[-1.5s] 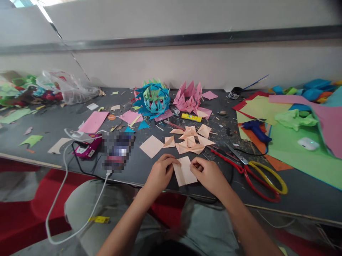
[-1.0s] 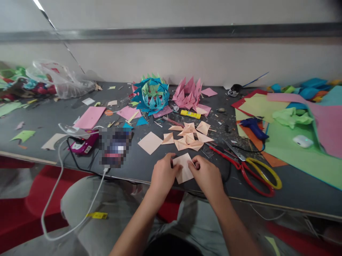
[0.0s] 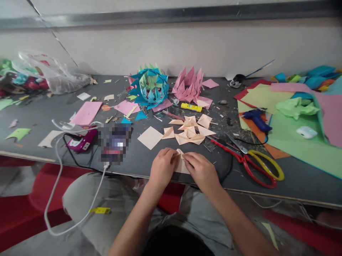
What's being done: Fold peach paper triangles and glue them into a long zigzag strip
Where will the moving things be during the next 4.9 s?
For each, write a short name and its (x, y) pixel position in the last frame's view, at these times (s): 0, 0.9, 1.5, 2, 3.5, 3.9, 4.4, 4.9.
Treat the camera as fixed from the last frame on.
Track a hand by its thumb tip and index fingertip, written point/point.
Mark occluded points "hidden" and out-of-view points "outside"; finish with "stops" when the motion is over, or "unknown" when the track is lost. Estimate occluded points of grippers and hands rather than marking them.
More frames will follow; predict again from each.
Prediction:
peach origami paper square: (181, 163) (179, 164) (179, 164) (179, 164) (185, 165) (193, 165) (193, 168) (194, 165)
left hand: (177, 156)/(178, 157) (173, 163)/(178, 161) (175, 162)/(176, 162) (173, 163)/(175, 161) (185, 173)/(187, 157) (197, 181)/(196, 155) (184, 181)/(190, 170) (190, 182)/(192, 175)
right hand: (186, 160)/(181, 157) (186, 161)/(178, 159) (185, 161)/(179, 160) (184, 161)/(178, 160) (194, 164)/(185, 163) (200, 157)/(191, 152) (194, 175)/(191, 163) (197, 177)/(194, 180)

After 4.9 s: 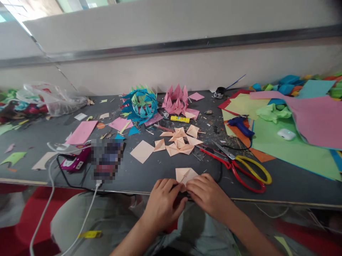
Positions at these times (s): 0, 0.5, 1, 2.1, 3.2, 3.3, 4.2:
peach origami paper square: (185, 177) (184, 172) (183, 170) (187, 169) (182, 167) stops
left hand: (182, 195)/(184, 188) (180, 178)/(183, 176) (179, 179)/(183, 180) (188, 197)/(184, 176) (181, 176)/(182, 173) stops
right hand: (190, 190)/(186, 193) (187, 182)/(189, 184) (186, 172)/(189, 176) (195, 176)/(195, 174) (191, 173)/(186, 174) (189, 174)/(186, 176) (186, 167)/(188, 170)

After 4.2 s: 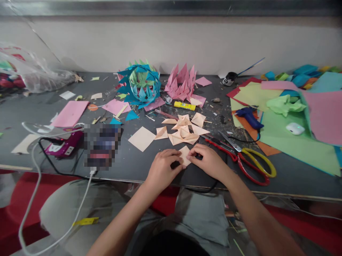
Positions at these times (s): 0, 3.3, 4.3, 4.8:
left hand: (183, 164)/(184, 164) (182, 162)/(185, 159) (180, 161)/(183, 156) (186, 166)/(185, 166)

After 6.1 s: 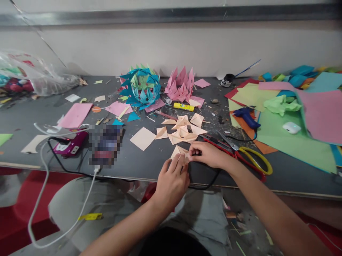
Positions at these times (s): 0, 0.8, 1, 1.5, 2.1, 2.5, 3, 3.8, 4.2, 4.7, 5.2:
peach origami paper square: (180, 154) (176, 150) (176, 156) (181, 166) (182, 166) (182, 166) (183, 166) (182, 165) (185, 160) stops
left hand: (187, 174)/(189, 163) (178, 160)/(180, 156) (178, 160)/(181, 155) (172, 159)/(177, 160) (172, 161)/(180, 156) (173, 160)/(179, 157) (172, 164)/(179, 157) (172, 161)/(175, 151) (187, 172)/(189, 172) stops
right hand: (190, 158)/(191, 158) (180, 172)/(177, 158) (184, 162)/(177, 156) (186, 154)/(181, 157) (187, 157)/(182, 158) (189, 158)/(183, 158) (187, 159)/(182, 158) (189, 170)/(189, 172) (194, 168)/(190, 170) (194, 166)/(195, 169) (194, 166)/(195, 166)

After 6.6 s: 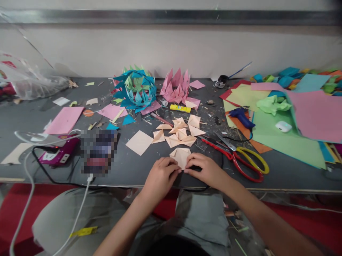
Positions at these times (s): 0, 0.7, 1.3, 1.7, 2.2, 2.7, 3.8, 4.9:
left hand: (179, 170)/(181, 172) (178, 168)/(181, 169) (176, 167)/(181, 169) (175, 166)/(180, 168) (177, 170)/(180, 168) (190, 193)/(183, 170) (180, 190)/(183, 169) (177, 155)/(176, 159)
right hand: (185, 170)/(186, 171) (184, 169)/(184, 170) (183, 169)/(185, 169) (185, 169)/(184, 168) (186, 166)/(183, 167) (185, 166)/(183, 168) (192, 159)/(188, 161) (190, 159)/(185, 159)

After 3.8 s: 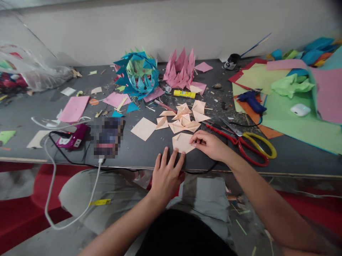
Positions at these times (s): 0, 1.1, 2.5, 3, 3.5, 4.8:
left hand: (182, 171)/(184, 153) (179, 140)/(178, 144) (177, 138)/(179, 135) (179, 149)/(180, 145) (181, 148)/(180, 148) (189, 171)/(184, 152)
right hand: (193, 143)/(190, 145) (191, 143)/(187, 143) (189, 138)/(191, 144) (195, 144)/(191, 141) (191, 145)/(186, 148) (188, 150)/(182, 148)

